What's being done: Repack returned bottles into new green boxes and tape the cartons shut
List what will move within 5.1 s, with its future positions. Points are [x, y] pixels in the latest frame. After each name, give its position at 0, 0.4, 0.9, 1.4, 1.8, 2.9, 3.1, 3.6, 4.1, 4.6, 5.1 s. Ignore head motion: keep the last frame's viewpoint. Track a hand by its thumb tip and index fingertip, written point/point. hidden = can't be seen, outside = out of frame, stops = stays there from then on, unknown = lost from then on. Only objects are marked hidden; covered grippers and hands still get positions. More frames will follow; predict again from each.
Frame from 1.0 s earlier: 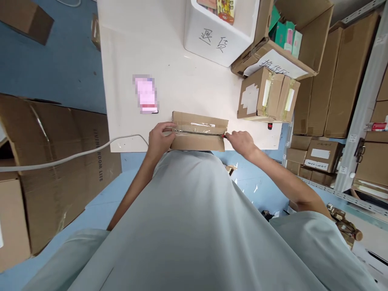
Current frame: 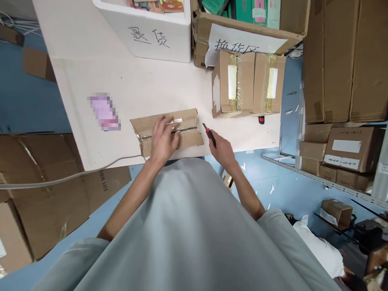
red and black utility knife: [210, 135] [200, 135] [191, 134] [195, 137] [186, 145] [124, 165] [148, 159] [195, 139] [200, 137] [213, 137] [208, 139]
left hand: [177, 133]/[178, 124] [192, 129]/[195, 124] [194, 127]/[196, 125] [193, 126]/[197, 124] [167, 125]/[165, 112] [141, 130]/[145, 119] [140, 130]/[143, 118] [193, 134]/[198, 126] [191, 130]/[195, 130] [175, 135]/[169, 118] [148, 136]/[136, 116]
right hand: [211, 139]/[209, 130] [202, 138]/[203, 128] [200, 139]/[203, 130] [203, 147]/[204, 140] [195, 148]/[196, 135] [149, 166]/[149, 157] [167, 160]/[171, 145] [201, 142]/[204, 128] [199, 146]/[199, 133] [214, 142]/[215, 132] [197, 130]/[197, 116]

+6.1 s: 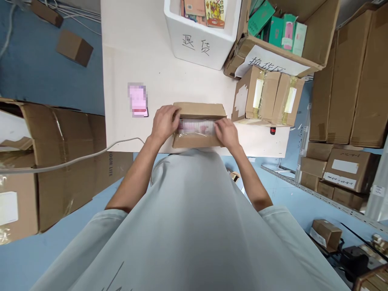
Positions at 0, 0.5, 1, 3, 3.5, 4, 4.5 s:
opened brown cardboard carton: [198, 126] [198, 134] [202, 124] [199, 119] [198, 119] [197, 122] [202, 123]
book with fruit cover: [197, 127] [197, 127] [197, 127] [210, 125] [213, 130] [212, 121] [253, 125]
white foam wrapping sleeve: [197, 127] [197, 127] [197, 127] [210, 125] [213, 130] [213, 120] [255, 123]
left hand: [180, 115]/[182, 110] [179, 116]/[183, 114] [186, 110]/[185, 108] [206, 125]/[203, 123] [197, 132]/[197, 130] [192, 120]/[194, 120] [233, 126]/[224, 127]
right hand: [215, 124]/[214, 124] [210, 146]/[212, 141] [220, 146]/[216, 151] [215, 139]/[211, 141] [214, 139]/[211, 141] [212, 141]/[212, 139] [253, 134]/[256, 124]

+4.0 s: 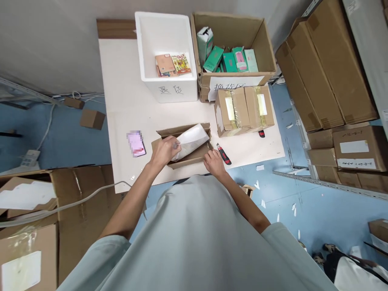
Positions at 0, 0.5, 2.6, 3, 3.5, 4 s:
opened brown cardboard carton: [184, 146] [179, 147] [167, 124] [163, 119] stops
book with fruit cover: [190, 142] [216, 136] [240, 155] stops
white foam wrapping sleeve: [190, 141] [216, 134] [240, 154] [240, 154] [240, 154] [235, 150]
left hand: [178, 146]/[180, 146] [206, 142]/[202, 144] [151, 134]/[147, 130] [155, 134]/[157, 127] [218, 161]/[222, 157] [229, 164]/[232, 160]
right hand: [203, 159]/[203, 157] [230, 143]/[233, 133] [183, 124]/[189, 120] [209, 143]/[211, 142] [234, 161]/[240, 157] [230, 160]/[237, 152]

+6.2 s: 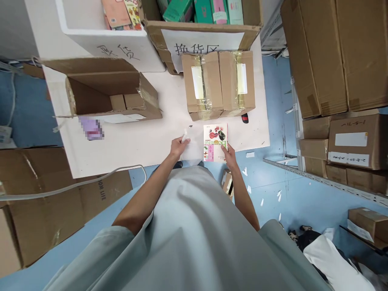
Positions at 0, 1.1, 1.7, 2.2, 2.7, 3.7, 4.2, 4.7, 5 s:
book with fruit cover: [215, 142] [215, 142] [215, 142] [215, 142] [220, 140] [216, 140] [150, 106] [19, 115] outside
white foam wrapping sleeve: [192, 143] [134, 139] [105, 85] [114, 96] [100, 94] stops
left hand: [192, 138]/[188, 142] [95, 120]/[110, 118] [58, 90]/[60, 75] [55, 90]/[50, 64] [177, 131]/[185, 127] [192, 138]/[191, 136] [135, 121]/[138, 118] outside/[4, 106] outside
right hand: [221, 144]/[218, 142] [135, 129]/[143, 130] [76, 84]/[80, 79] [119, 97]/[119, 86] [207, 147]/[218, 143] [215, 143]/[216, 149] [172, 121]/[171, 119] [70, 116]/[85, 110] [7, 122]/outside

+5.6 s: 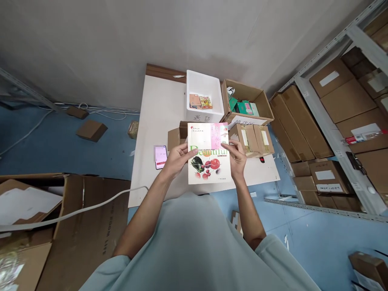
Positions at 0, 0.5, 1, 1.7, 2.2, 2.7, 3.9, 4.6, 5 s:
opened brown cardboard carton: [180, 136] [180, 136] [180, 136] [180, 136] [180, 136] [180, 136] [193, 142] [234, 157] [259, 189]
book with fruit cover: [209, 153] [202, 134] [219, 140] [221, 134] [219, 143] [213, 114] [201, 102] stops
white foam wrapping sleeve: [194, 138] [194, 138] [194, 138] [194, 138] [194, 138] [194, 138] [196, 140] [251, 151] [289, 192]
left hand: [198, 149]/[200, 146] [208, 148]/[205, 142] [205, 141]/[203, 138] [233, 140]/[232, 136] [222, 136]/[213, 134] [220, 112]/[211, 102] unknown
right hand: [224, 149]/[220, 144] [200, 161]/[202, 147] [230, 145]/[223, 145] [229, 141]/[226, 130] [244, 135]/[235, 133] [235, 104]/[229, 103] [215, 138]/[212, 144] [280, 170]/[266, 165] [313, 216]/[297, 207]

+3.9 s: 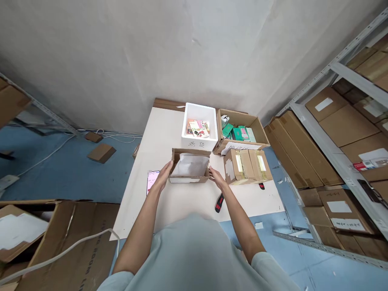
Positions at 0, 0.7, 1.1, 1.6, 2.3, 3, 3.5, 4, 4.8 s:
opened brown cardboard carton: [190, 166] [231, 182] [262, 220] [281, 241] [272, 243] stops
white foam wrapping sleeve: [190, 166] [241, 181] [291, 230] [315, 257] hidden hidden hidden hidden hidden
taped brown carton with white labels: [238, 166] [238, 166] [238, 166] [238, 166] [238, 166] [242, 165] [227, 171] [197, 196] [197, 180]
right hand: [208, 165]/[205, 170] [271, 205]/[259, 196] [323, 269]/[303, 251] outside [260, 201]/[256, 202] [244, 174]/[243, 180] [241, 182]/[238, 189] [216, 192]/[223, 202] [216, 185]/[213, 185]

